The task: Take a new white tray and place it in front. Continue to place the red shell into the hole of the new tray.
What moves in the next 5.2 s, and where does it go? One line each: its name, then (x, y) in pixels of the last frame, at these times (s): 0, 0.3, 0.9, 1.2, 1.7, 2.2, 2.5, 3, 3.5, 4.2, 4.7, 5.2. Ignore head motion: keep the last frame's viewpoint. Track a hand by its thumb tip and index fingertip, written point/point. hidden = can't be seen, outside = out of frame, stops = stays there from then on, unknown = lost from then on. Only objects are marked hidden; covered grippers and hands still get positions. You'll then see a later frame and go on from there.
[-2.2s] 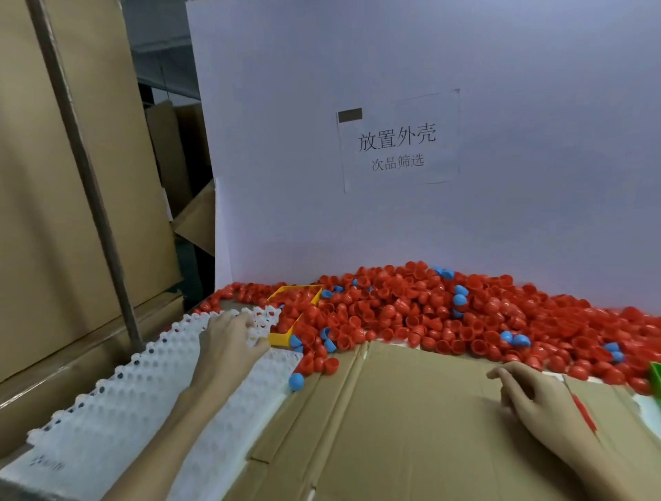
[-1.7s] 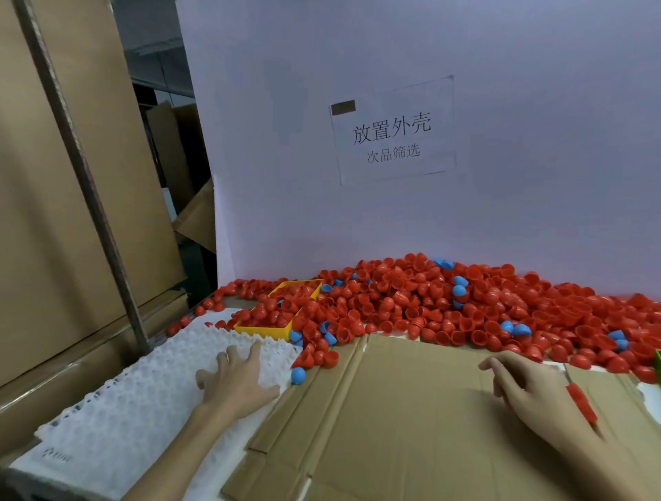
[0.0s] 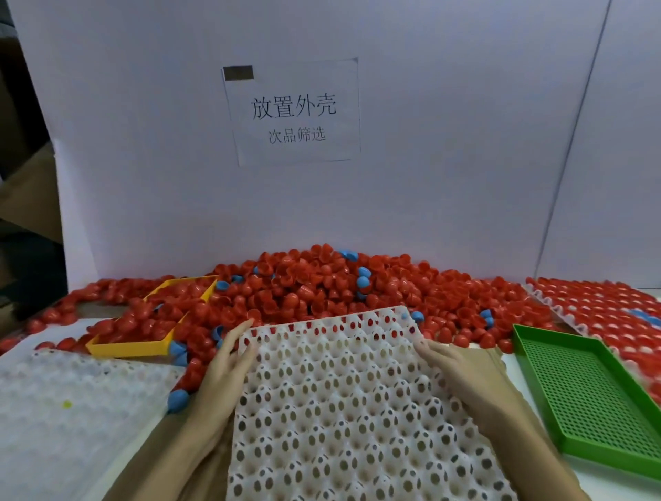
white perforated tray: (351, 413) (356, 419) (358, 418) (362, 417) stops
red hinged shell: hidden hidden hidden hidden hidden (342, 330) (307, 326) (290, 343) stops
red hinged shell: hidden hidden hidden hidden hidden hidden hidden hidden hidden (409, 325) (365, 365) (301, 346)
left hand: (257, 341)/(256, 320) (267, 341)/(259, 327) (312, 380)/(301, 337) (310, 377)/(302, 339) (346, 320)/(350, 316) (340, 321)/(347, 320) (308, 330)/(311, 320) (285, 343)/(290, 339) (290, 340)/(301, 333) (284, 330)/(294, 341) (369, 371)/(379, 341) (304, 342)/(312, 330)
right hand: (415, 351)/(405, 353) (422, 346)/(418, 335) (409, 357)/(407, 335) (412, 354)/(406, 334) (441, 326)/(426, 328) (419, 338)/(411, 348) (417, 353)/(405, 350) (417, 355)/(403, 351) (422, 347)/(406, 345) (413, 320)/(399, 319) (373, 348)/(361, 336) (403, 335)/(391, 330)

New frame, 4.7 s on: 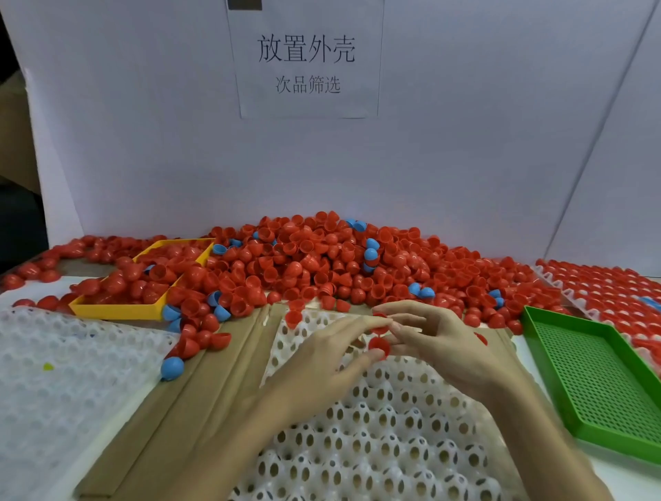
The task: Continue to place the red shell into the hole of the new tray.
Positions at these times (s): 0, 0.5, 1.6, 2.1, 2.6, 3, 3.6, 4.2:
red hinged shell: (379, 341) (307, 317) (317, 317) stops
red hinged shell: hidden hidden hidden (430, 310) (398, 313) (383, 332) (379, 338) (368, 340)
left hand: (385, 349)/(397, 317) (310, 313)/(318, 302) (314, 317)/(320, 311) (311, 308)/(309, 319) (337, 323)/(346, 316) (375, 341)/(368, 318) (374, 334)/(374, 313) (366, 346)/(375, 326)
right hand: (388, 324)/(375, 311) (418, 312)/(404, 306) (449, 328)/(424, 319) (444, 319)/(422, 299) (440, 321)/(393, 307) (414, 338)/(378, 322) (382, 352)/(371, 311) (397, 332)/(379, 315)

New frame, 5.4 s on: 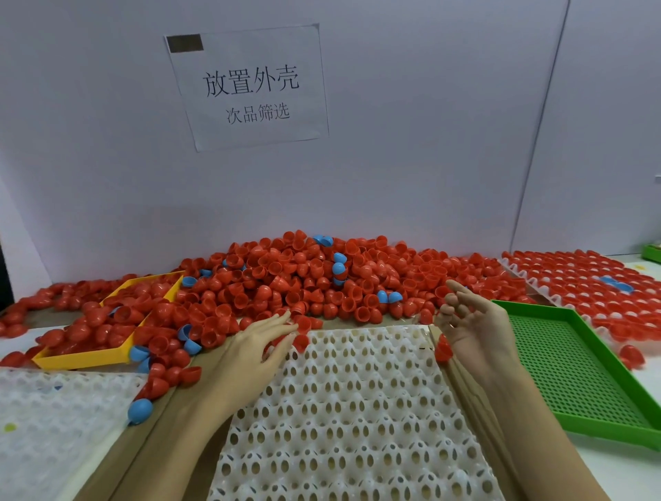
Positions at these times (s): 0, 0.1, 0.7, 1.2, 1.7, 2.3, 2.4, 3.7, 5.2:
red hinged shell: hidden hidden (427, 315) (379, 320) (359, 377) (303, 328) (314, 327) hidden hidden
left hand: (292, 334)/(298, 317) (288, 344)/(297, 328) (301, 356)/(301, 361) (313, 354)/(325, 343) (348, 376)/(363, 357) (299, 323)/(304, 313) (313, 317)/(318, 309) (352, 315)/(355, 279) (336, 358)/(341, 341)
right hand: (453, 295)/(443, 282) (453, 296)/(441, 286) (440, 321)/(425, 303) (389, 309)/(374, 295) (354, 335)/(335, 340) (416, 298)/(394, 307) (418, 299)/(396, 307) (409, 304)/(392, 309) (353, 352)/(348, 336)

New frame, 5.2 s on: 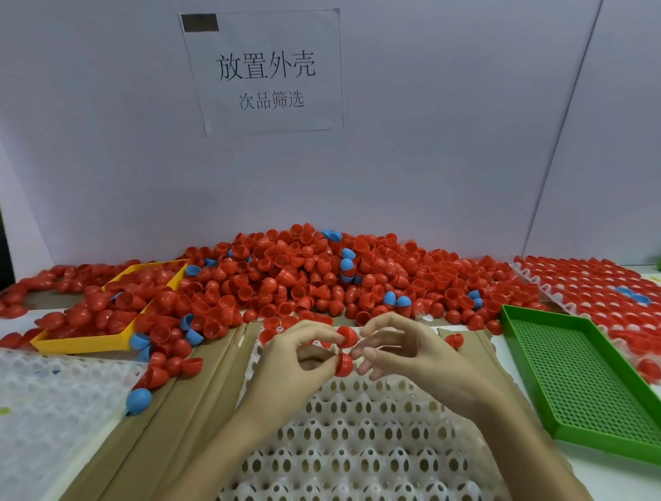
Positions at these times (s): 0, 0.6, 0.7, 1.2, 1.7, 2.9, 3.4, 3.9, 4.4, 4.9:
red hinged shell: (345, 350) (356, 344) (354, 350) (346, 333) hidden hidden (334, 329) stops
red hinged shell: hidden hidden hidden hidden (375, 313) (348, 339) (339, 358) (354, 360) (378, 330) (372, 332)
red half shell: hidden hidden hidden hidden hidden (374, 319) (352, 347) (362, 324) (186, 258) hidden
left hand: (344, 357)/(350, 340) (351, 349)/(349, 344) (358, 355)/(353, 348) (349, 316)/(355, 309) (386, 310)/(387, 295) (327, 324)/(337, 309) (362, 338)/(363, 349) (360, 323)/(375, 307) (194, 249)/(202, 257) (299, 311)/(309, 306)
right hand: (363, 353)/(358, 336) (358, 366)/(357, 343) (356, 375)/(353, 347) (421, 318)/(406, 310) (434, 308)/(416, 306) (387, 318)/(367, 308) (360, 346)/(349, 337) (347, 361)/(342, 315) (375, 338)/(367, 303) (377, 335)/(370, 306)

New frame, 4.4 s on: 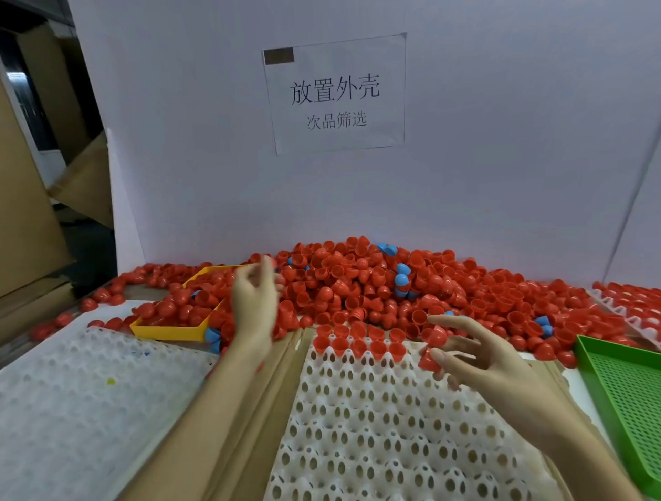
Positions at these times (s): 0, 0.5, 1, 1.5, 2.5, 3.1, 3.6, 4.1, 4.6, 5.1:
red hinged shell: (433, 348) (425, 349) (409, 366) (409, 339) (406, 349) stops
red hinged shell: hidden hidden hidden hidden hidden (425, 310) (438, 312) (408, 351) (417, 370) (430, 344)
left hand: (266, 256)/(271, 264) (358, 321)/(367, 316) (404, 370)/(404, 357) (403, 336)/(406, 331) (367, 345)/(376, 338) (346, 350)/(348, 352) (364, 347)/(370, 343) (402, 353)/(402, 333) (423, 390)/(424, 347) (404, 412)/(407, 352)
right hand: (435, 354)/(427, 319) (436, 352)/(430, 321) (416, 370)/(406, 340) (489, 331)/(478, 317) (507, 330)/(493, 321) (466, 340)/(428, 312) (447, 327)/(443, 318) (423, 358)/(409, 341) (422, 368)/(414, 353) (436, 343)/(426, 335)

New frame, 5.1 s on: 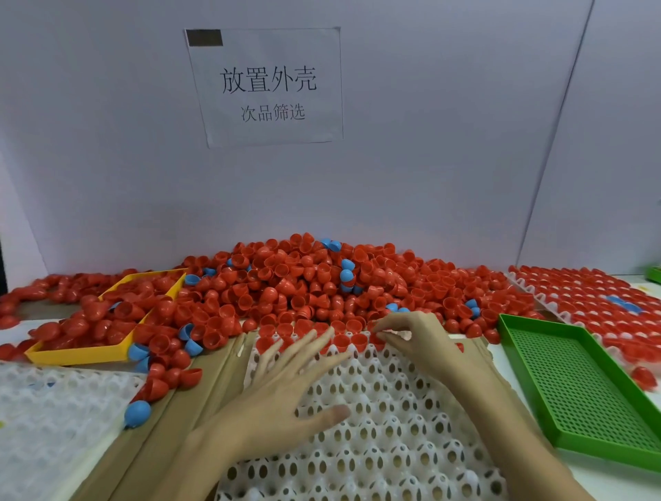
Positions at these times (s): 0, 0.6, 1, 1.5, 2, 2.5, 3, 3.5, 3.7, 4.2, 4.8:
red hinged shell: (376, 336) (373, 349) stops
red hinged shell: hidden hidden (396, 329) (385, 311) (347, 346) (348, 350) (352, 358) (392, 348) stops
left hand: (353, 409)/(353, 348) (342, 481)/(361, 423) (340, 399)/(341, 387) (347, 369)/(351, 322) (337, 338)/(349, 346) (345, 359)/(342, 327) (347, 362)/(339, 322) (320, 353)/(316, 357) (320, 358)/(317, 361) (326, 369)/(321, 376) (330, 373)/(324, 377)
right hand: (381, 335)/(372, 328) (430, 339)/(394, 311) (427, 344)/(389, 330) (400, 311)/(391, 291) (368, 334)/(349, 330) (359, 355)/(354, 342) (360, 359)/(353, 350) (390, 339)/(383, 333) (388, 342)/(383, 339) (435, 340)/(418, 322) (437, 330)/(430, 327)

